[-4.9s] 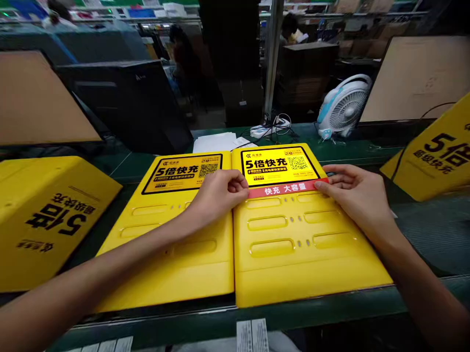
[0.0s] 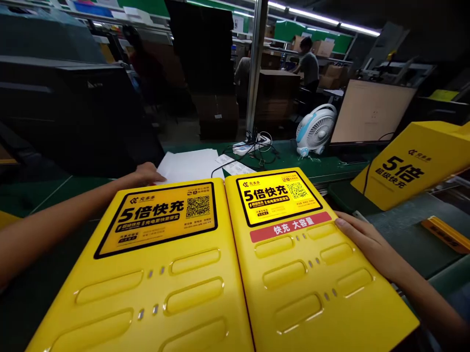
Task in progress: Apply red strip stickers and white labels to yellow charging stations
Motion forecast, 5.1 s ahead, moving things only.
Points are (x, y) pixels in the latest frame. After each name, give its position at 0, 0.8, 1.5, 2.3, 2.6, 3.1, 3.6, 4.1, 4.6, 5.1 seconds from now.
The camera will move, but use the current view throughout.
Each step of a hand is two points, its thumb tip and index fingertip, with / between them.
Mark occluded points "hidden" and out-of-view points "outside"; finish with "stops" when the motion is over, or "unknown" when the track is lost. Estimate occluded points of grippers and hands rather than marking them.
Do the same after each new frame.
red strip sticker: hidden (198, 350) outside hidden hidden hidden hidden (166, 263) stops
right hand: (335, 219)/(321, 210) (335, 332)/(306, 196) unknown

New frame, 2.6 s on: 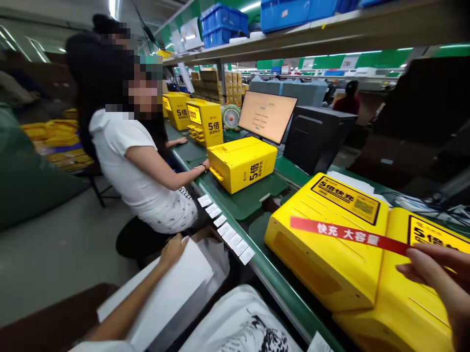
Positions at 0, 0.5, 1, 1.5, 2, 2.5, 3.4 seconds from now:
red strip sticker: hidden (331, 232) (355, 194) (337, 203) stops
white sticker backing sheet: (165, 293) (189, 275) (189, 275) hidden hidden hidden hidden
left hand: (203, 234)/(191, 242) (282, 214)/(281, 206) (317, 176)/(314, 178) (312, 185)/(310, 188) stops

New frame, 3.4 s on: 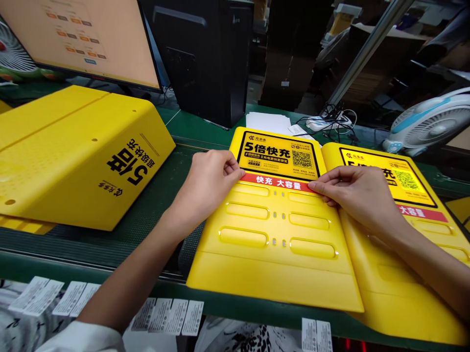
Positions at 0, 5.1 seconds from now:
right hand: (306, 184)/(315, 186) (313, 145)/(318, 142)

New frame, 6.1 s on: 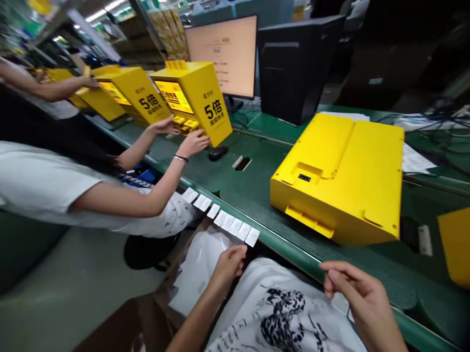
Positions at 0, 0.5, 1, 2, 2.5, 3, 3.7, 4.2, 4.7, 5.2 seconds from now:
yellow charging station: (344, 176) (344, 176) (344, 176) (344, 176) (337, 170) (328, 179) stops
small white label: (252, 237) (253, 238) (311, 234) (338, 225) (372, 192) (373, 213) stops
left hand: (251, 244)/(247, 254) (255, 237)/(247, 249) (301, 236)/(298, 224) (333, 203)/(336, 196) (302, 175)/(300, 141) (299, 192)/(291, 156) (305, 192)/(290, 155) stops
right hand: (330, 270)/(322, 269) (291, 254)/(285, 250) (314, 235)/(312, 235) (358, 220)/(357, 222) (380, 182)/(390, 187) (376, 198)/(385, 200) (376, 200)/(383, 198) (378, 199)/(384, 201) (374, 205)/(384, 200) (373, 207)/(383, 199)

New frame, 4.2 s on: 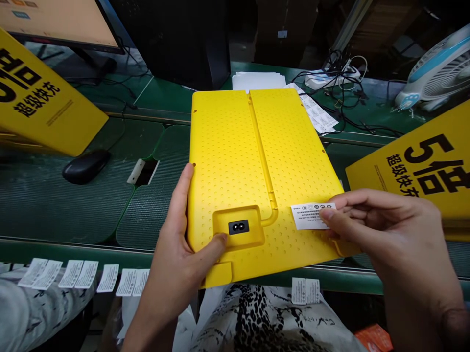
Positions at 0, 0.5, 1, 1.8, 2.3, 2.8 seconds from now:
right hand: (319, 212)/(325, 210) (317, 221)/(325, 210) (316, 223)/(325, 210) (315, 220)/(324, 213) (314, 216)/(319, 212) (314, 212)/(331, 218)

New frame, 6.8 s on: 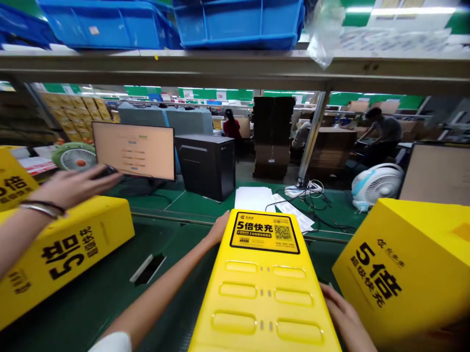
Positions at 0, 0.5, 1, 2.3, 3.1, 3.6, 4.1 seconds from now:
white sticker backing sheet: (254, 198) (251, 196) (278, 236) (332, 239) hidden hidden hidden
red strip sticker: hidden hidden (287, 262) (327, 287) (272, 316) (244, 331) (265, 285)
right hand: (318, 294)/(311, 287) (335, 306)/(328, 302) (317, 250)/(315, 227) (356, 280)/(350, 288) unknown

